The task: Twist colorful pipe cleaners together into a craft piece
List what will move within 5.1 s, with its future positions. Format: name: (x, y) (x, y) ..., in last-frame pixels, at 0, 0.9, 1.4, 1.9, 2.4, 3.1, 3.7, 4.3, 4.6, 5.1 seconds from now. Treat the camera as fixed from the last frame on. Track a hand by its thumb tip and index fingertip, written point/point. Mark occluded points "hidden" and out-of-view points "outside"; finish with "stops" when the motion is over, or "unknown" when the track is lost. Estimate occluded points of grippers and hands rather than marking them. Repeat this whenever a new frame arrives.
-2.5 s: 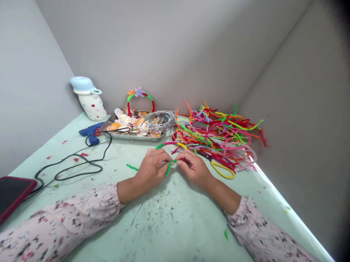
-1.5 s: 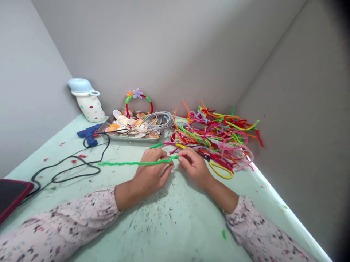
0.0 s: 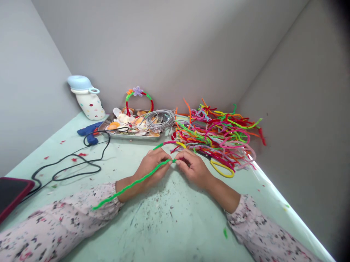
left hand: (172, 162)/(172, 164) (170, 162)/(171, 165) (170, 162)/(170, 167) (169, 162)/(168, 168) (171, 160)/(171, 159) stops

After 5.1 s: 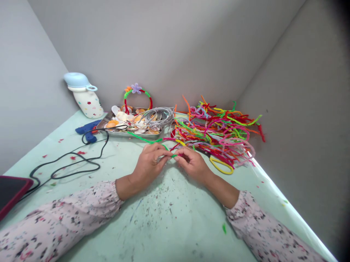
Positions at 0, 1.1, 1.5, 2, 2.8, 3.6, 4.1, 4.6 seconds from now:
left hand: (169, 157)/(172, 155) (169, 157)/(171, 155) (169, 157)/(172, 157) (169, 158)/(171, 158) (169, 159)/(170, 160) (170, 158)/(169, 162) (171, 157)/(170, 161) (171, 158)/(172, 160)

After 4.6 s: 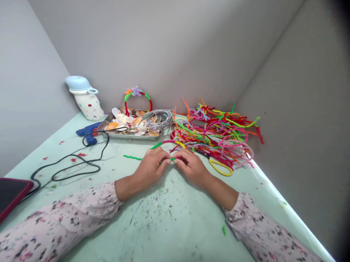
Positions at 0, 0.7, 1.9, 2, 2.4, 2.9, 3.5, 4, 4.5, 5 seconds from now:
multicolored pipe cleaner hoop with green tail: (173, 159) (173, 159) (172, 158) (172, 158) (172, 158) (175, 152) (179, 148) (178, 151) (173, 156) (173, 156)
left hand: (170, 160)/(171, 162) (170, 159)/(170, 164) (169, 157)/(170, 162) (169, 157)/(170, 162) (169, 157)/(169, 163) (167, 159)/(169, 149) (174, 172)/(178, 171) (168, 160)/(174, 159) (169, 157)/(171, 155) (171, 158)/(171, 156)
right hand: (175, 160)/(172, 161) (175, 160)/(173, 161) (176, 159)/(173, 159) (176, 159)/(173, 159) (176, 159)/(172, 159) (179, 154)/(177, 153) (186, 147)/(184, 146) (182, 152)/(179, 151) (177, 157)/(173, 156) (176, 158)/(173, 157)

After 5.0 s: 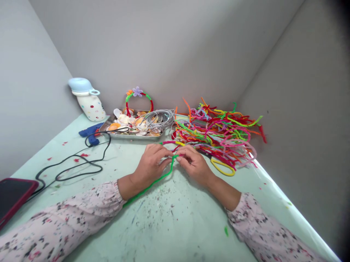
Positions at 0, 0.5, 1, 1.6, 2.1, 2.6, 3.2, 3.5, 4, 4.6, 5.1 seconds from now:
left hand: (172, 158)/(172, 157) (173, 159)/(171, 158) (171, 159)/(172, 160) (172, 159)/(171, 159) (172, 158)/(168, 162) (172, 157)/(167, 164) stops
right hand: (178, 158)/(174, 157) (178, 157)/(175, 157) (178, 158)/(174, 157) (178, 159)/(174, 158) (178, 159)/(174, 158) (178, 159)/(174, 158) (177, 160)/(174, 158) (177, 159)/(173, 158) (184, 152)/(182, 150) (176, 160)/(173, 158) (176, 160)/(173, 157)

